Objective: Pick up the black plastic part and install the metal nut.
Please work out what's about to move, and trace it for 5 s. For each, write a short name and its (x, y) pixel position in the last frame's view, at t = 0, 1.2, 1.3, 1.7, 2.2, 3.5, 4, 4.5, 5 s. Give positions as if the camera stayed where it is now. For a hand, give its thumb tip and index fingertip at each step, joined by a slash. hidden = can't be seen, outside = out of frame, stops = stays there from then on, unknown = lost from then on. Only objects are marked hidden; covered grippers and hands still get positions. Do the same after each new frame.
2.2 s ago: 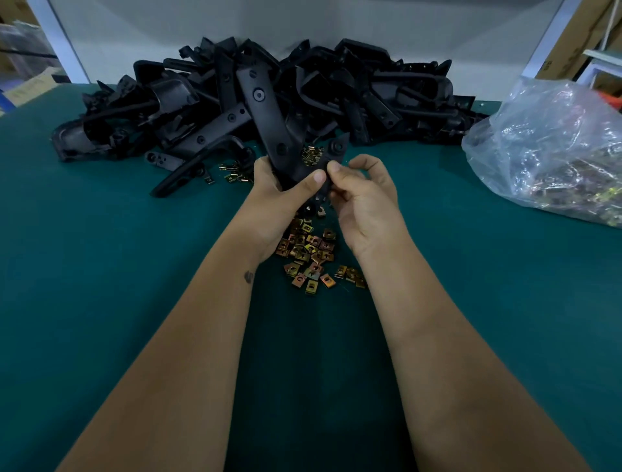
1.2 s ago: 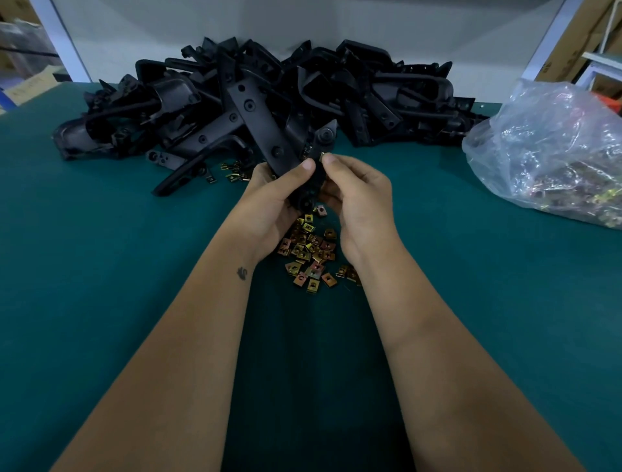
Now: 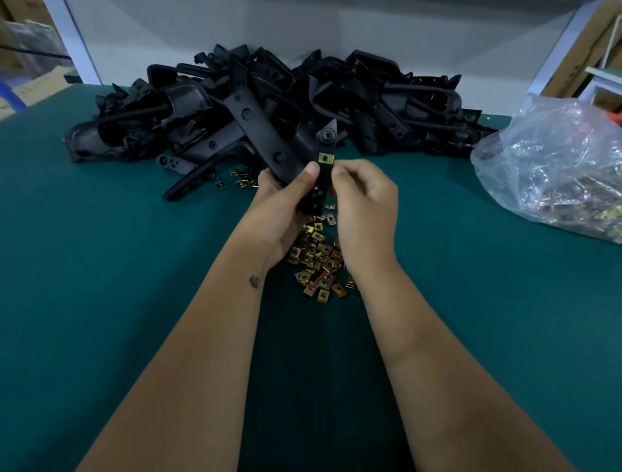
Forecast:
black plastic bracket: (278, 155) (252, 163) (254, 162) (265, 163) (272, 155) (285, 146) (284, 144) (278, 147) (270, 150)
brass clip nut: (327, 159) (294, 151) (297, 151) (306, 145) (315, 143) (338, 148) (339, 153) (330, 148) (320, 157)
brass clip nut: hidden (319, 215) (327, 206) (334, 176) (330, 182) hidden hidden hidden hidden
left hand: (316, 169)/(305, 165) (286, 168)/(275, 166) (290, 173)/(283, 171) (302, 182)/(299, 173) (305, 180)/(302, 162) (325, 190)/(305, 160) (322, 193)/(300, 155) (314, 192)/(300, 159) (304, 197)/(291, 160)
right hand: (338, 169)/(324, 169) (316, 218)/(317, 211) (320, 206)/(322, 198) (336, 183)/(333, 172) (333, 184)/(330, 185) (335, 183)/(330, 185) (334, 186)/(328, 189) (328, 183)/(327, 186) (315, 189)/(313, 193)

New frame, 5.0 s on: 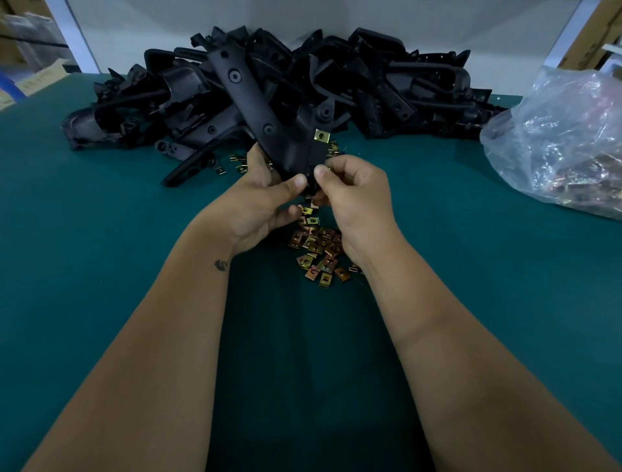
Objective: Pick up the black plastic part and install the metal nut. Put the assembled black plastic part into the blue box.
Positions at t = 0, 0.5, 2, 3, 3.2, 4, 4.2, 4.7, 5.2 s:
black plastic bracket: (269, 130) (277, 121) (253, 152) (258, 155) (263, 154) (327, 163) (406, 156) outside outside
brass clip nut: (322, 136) (334, 127) (307, 119) (315, 120) (320, 119) (366, 115) (474, 112) outside hidden
brass clip nut: hidden hidden hidden (330, 156) (337, 152) (391, 137) (491, 146) outside outside
left hand: (305, 179)/(292, 142) (316, 172)/(299, 139) (300, 157)/(300, 131) (305, 157)/(306, 133) (294, 152)/(295, 141) (303, 161)/(293, 152) (380, 158)/(368, 147) outside outside
right hand: (316, 171)/(315, 174) (326, 164)/(323, 165) (320, 151)/(315, 165) (312, 156)/(316, 169) (318, 155)/(319, 163) (397, 146)/(396, 151) (436, 158)/(446, 161) outside outside

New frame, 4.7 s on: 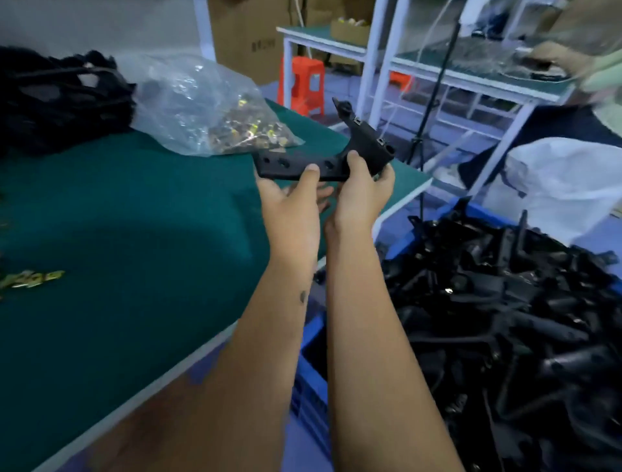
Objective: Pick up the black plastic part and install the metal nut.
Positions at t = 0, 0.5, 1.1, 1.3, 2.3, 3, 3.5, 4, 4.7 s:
black plastic bracket: (330, 165) (458, 280) hidden hidden hidden hidden hidden hidden hidden
brass clip nut: (381, 142) (497, 265) hidden hidden hidden hidden hidden hidden hidden
left hand: (311, 170)/(294, 159) (435, 319)/(437, 311) (406, 236)/(431, 236) (309, 171)/(329, 166) outside outside outside outside outside
right hand: (347, 160)/(357, 156) (472, 254)/(482, 249) (465, 219)/(497, 206) (348, 153)/(368, 128) outside outside/(3, 137) outside outside outside

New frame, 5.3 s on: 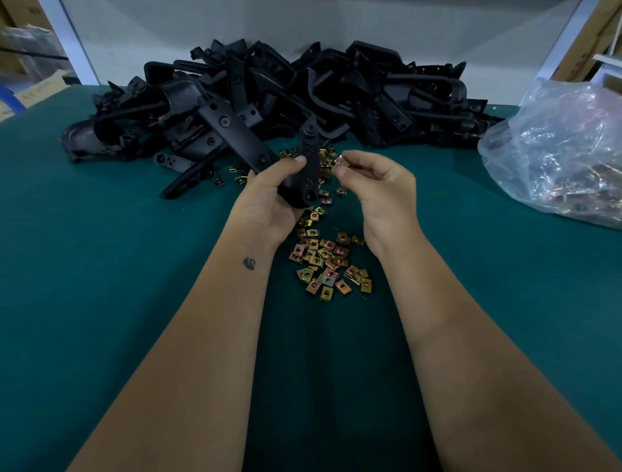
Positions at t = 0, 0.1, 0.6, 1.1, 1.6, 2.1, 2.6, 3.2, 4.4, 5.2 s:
black plastic bracket: (263, 159) (267, 158) (273, 156) (277, 154) (279, 154) (285, 148) (285, 149) (288, 153) (246, 154) (251, 154)
brass clip nut: (340, 163) (340, 161) (338, 160) (341, 160) (338, 160) (344, 160) hidden hidden (299, 147) (303, 146)
left hand: (306, 164)/(290, 159) (309, 165)/(292, 159) (315, 167)/(305, 154) (322, 168)/(303, 153) (323, 169)/(305, 152) (333, 175)/(308, 148) (329, 173)/(314, 150) (332, 179)/(316, 153) (290, 157)/(275, 151) (287, 185)/(276, 162)
right hand: (334, 172)/(342, 155) (335, 170)/(341, 156) (332, 171)/(335, 155) (335, 172)/(338, 155) (332, 167)/(338, 155) (341, 167)/(352, 150) (336, 166)/(347, 149) (331, 168)/(341, 155) (316, 214)/(302, 199) (337, 187)/(329, 174)

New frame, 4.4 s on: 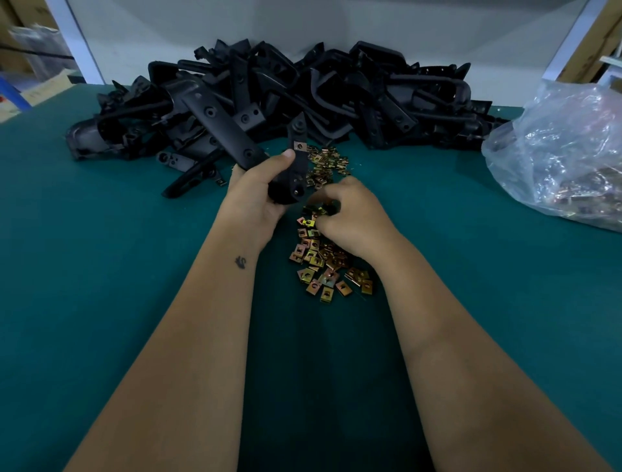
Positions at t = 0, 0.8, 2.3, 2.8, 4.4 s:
black plastic bracket: (248, 154) (253, 154) (275, 146) (285, 137) (297, 146)
brass clip nut: (301, 147) (305, 146) (325, 142) (341, 137) (342, 149)
left hand: (292, 157)/(277, 151) (289, 185)/(278, 162) (310, 187)/(305, 156) (328, 180)/(317, 148) (324, 180)/(330, 158)
right hand: (317, 215)/(303, 199) (339, 188)/(331, 175) (328, 178)/(330, 171) (336, 176)/(342, 153) (345, 157)/(342, 155)

